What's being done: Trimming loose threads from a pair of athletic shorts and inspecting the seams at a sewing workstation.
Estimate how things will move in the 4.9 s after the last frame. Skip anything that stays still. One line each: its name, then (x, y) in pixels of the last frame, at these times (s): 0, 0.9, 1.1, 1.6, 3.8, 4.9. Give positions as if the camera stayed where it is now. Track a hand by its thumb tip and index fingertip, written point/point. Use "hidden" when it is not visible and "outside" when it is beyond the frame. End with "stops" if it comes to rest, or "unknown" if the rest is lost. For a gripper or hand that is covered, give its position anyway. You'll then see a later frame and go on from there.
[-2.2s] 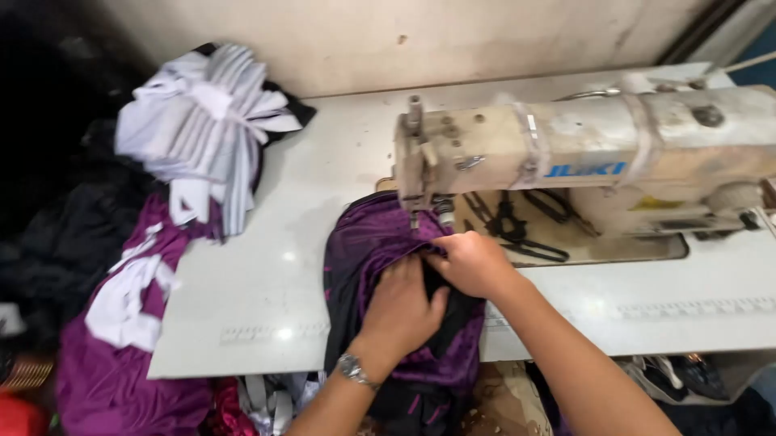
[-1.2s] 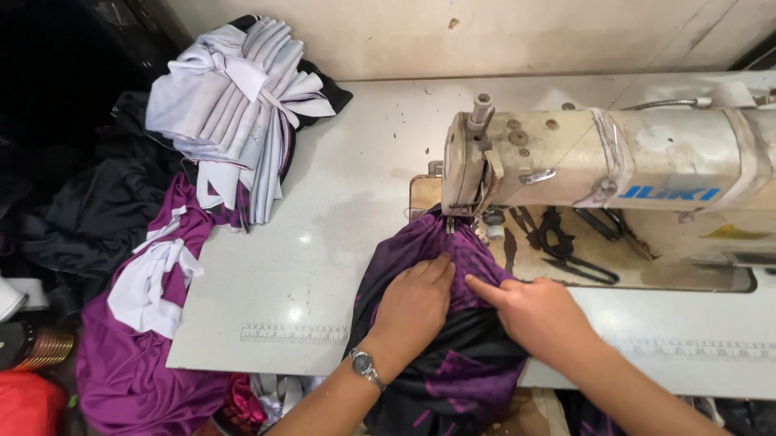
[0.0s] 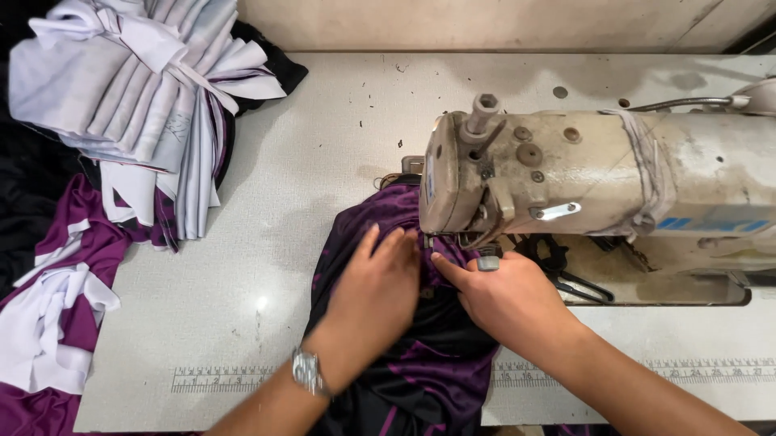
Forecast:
purple and black athletic shorts: (406, 315) (409, 350) (410, 351) (408, 353) (406, 321) (403, 317)
left hand: (415, 281)/(419, 244) (411, 287)/(421, 266) (409, 284)/(421, 270) (420, 296)/(418, 290) (404, 234)/(417, 198) (364, 250)/(351, 212)
right hand: (469, 281)/(441, 251) (461, 309)/(457, 279) (468, 292)/(460, 287) (448, 298)/(444, 292) unknown

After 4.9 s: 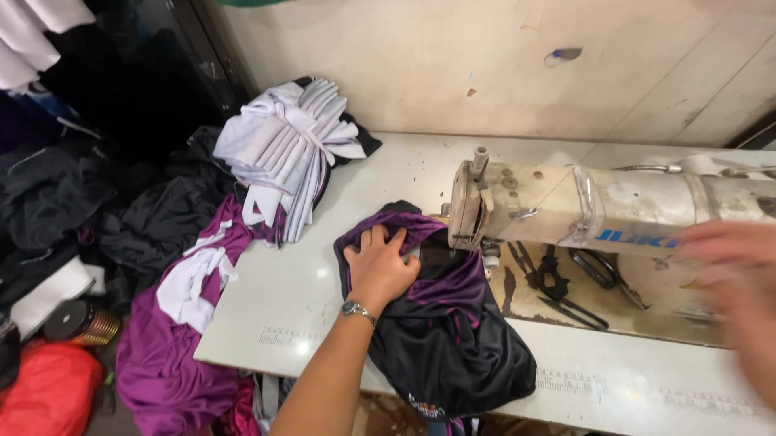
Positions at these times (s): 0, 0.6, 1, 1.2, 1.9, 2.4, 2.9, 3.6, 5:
purple and black athletic shorts: (434, 315) (422, 300) (418, 306) (424, 309) (461, 306) (457, 317) (446, 304) (408, 320) (384, 349)
left hand: (411, 256)/(404, 233) (408, 255)/(410, 237) (401, 242)/(404, 247) (402, 239)/(402, 242) (450, 261)/(459, 231) (445, 263)/(450, 261) (435, 264)/(438, 271) (410, 306)/(413, 305) (414, 335)/(413, 330)

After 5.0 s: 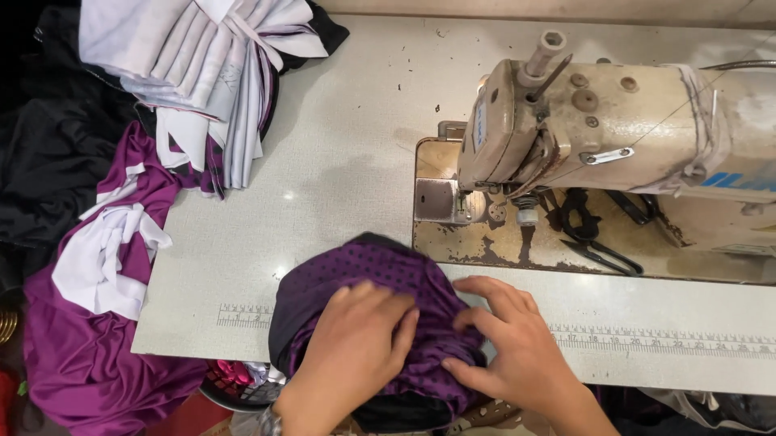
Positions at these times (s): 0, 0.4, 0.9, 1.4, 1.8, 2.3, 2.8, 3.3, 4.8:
black thread snips: (603, 257) (603, 257) (605, 269) (567, 283) (480, 263) (471, 269) (467, 265) (484, 254) (465, 274)
left hand: (417, 314)/(413, 302) (421, 266)/(426, 257) (435, 243)/(435, 249) (425, 247)/(441, 240) (428, 249)/(436, 247) (431, 244)/(436, 245) (431, 244)/(436, 246) (425, 241)/(433, 237) (419, 253)/(428, 254)
right hand: (444, 360)/(462, 322) (600, 287)/(615, 255) (596, 279)/(606, 255) (578, 296)/(577, 285) (471, 276)/(475, 256) (457, 275)/(469, 260) (456, 269)/(463, 257) (473, 260)/(473, 249) (444, 270)/(448, 270)

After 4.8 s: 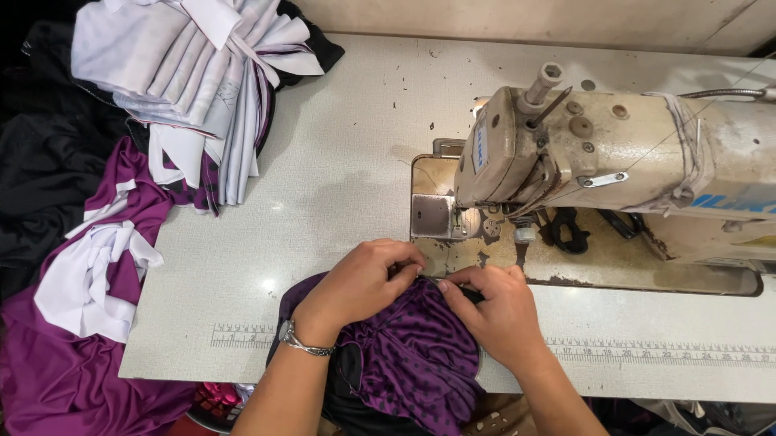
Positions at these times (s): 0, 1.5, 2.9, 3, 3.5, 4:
purple and black athletic shorts: (382, 351) (384, 352) (371, 330) (356, 324) (311, 327) (303, 367)
black thread snips: (463, 289) (468, 290) (645, 306) (706, 315) (668, 307) (652, 292)
left hand: (419, 270)/(427, 270) (418, 284)/(414, 283) (432, 254)/(444, 222) (388, 207)/(373, 169) (295, 198)/(315, 173) (291, 216)/(282, 221)
right hand: (442, 286)/(446, 286) (444, 286)/(450, 286) (623, 311)/(626, 287) (677, 312)/(690, 293) (663, 317)/(680, 291) (656, 302)/(659, 291)

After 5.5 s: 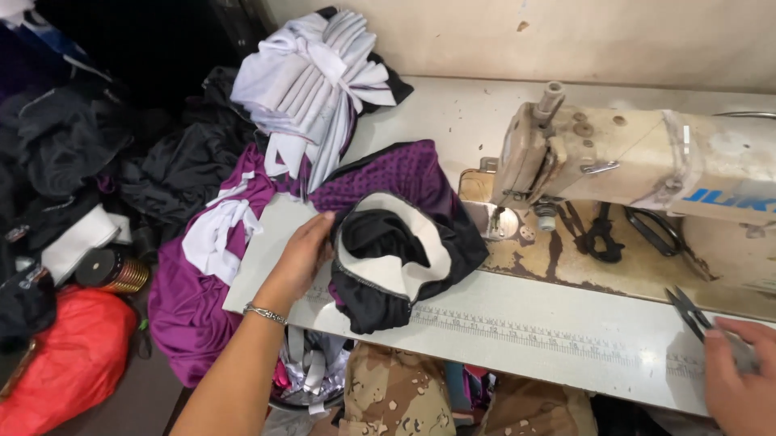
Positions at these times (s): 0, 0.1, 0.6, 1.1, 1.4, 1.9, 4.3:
purple and black athletic shorts: (394, 236) (397, 234) (387, 229) (388, 237) (388, 245) (375, 250) (260, 75)
left hand: (332, 214)/(350, 214) (336, 220)/(338, 199) (389, 274)/(348, 228) (350, 262)/(336, 232) (328, 259)/(337, 247) (291, 291)/(307, 275) (5, 200)/outside
right hand: (720, 332)/(719, 323) (720, 337)/(719, 325) (403, 261)/(398, 246) (512, 326)/(514, 328) (428, 306)/(423, 289) (443, 317)/(419, 309) (524, 136)/(502, 123)

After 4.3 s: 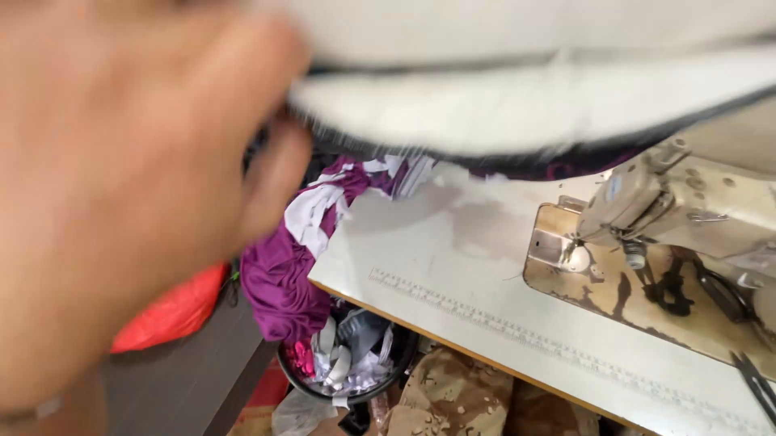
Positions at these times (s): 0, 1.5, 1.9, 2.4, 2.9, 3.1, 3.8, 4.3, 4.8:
purple and black athletic shorts: (509, 91) (440, 214) (443, 218) (445, 224) (444, 233) (444, 234) (442, 238) stops
left hand: (324, 142)/(313, 117) (474, 304)/(468, 270) (478, 311)/(465, 288) (488, 325)/(479, 327) (481, 328)/(482, 321) (478, 330)/(480, 322) (472, 343)/(478, 325) (468, 366)/(471, 337) (470, 348)/(468, 342)
right hand: (680, 173)/(656, 160) (496, 299)/(486, 275) (496, 297)/(475, 281) (509, 306)/(484, 288) (498, 323)/(509, 328) (495, 325)/(508, 324) (492, 332)/(500, 320) (526, 369)/(504, 327) (524, 364)/(504, 329)

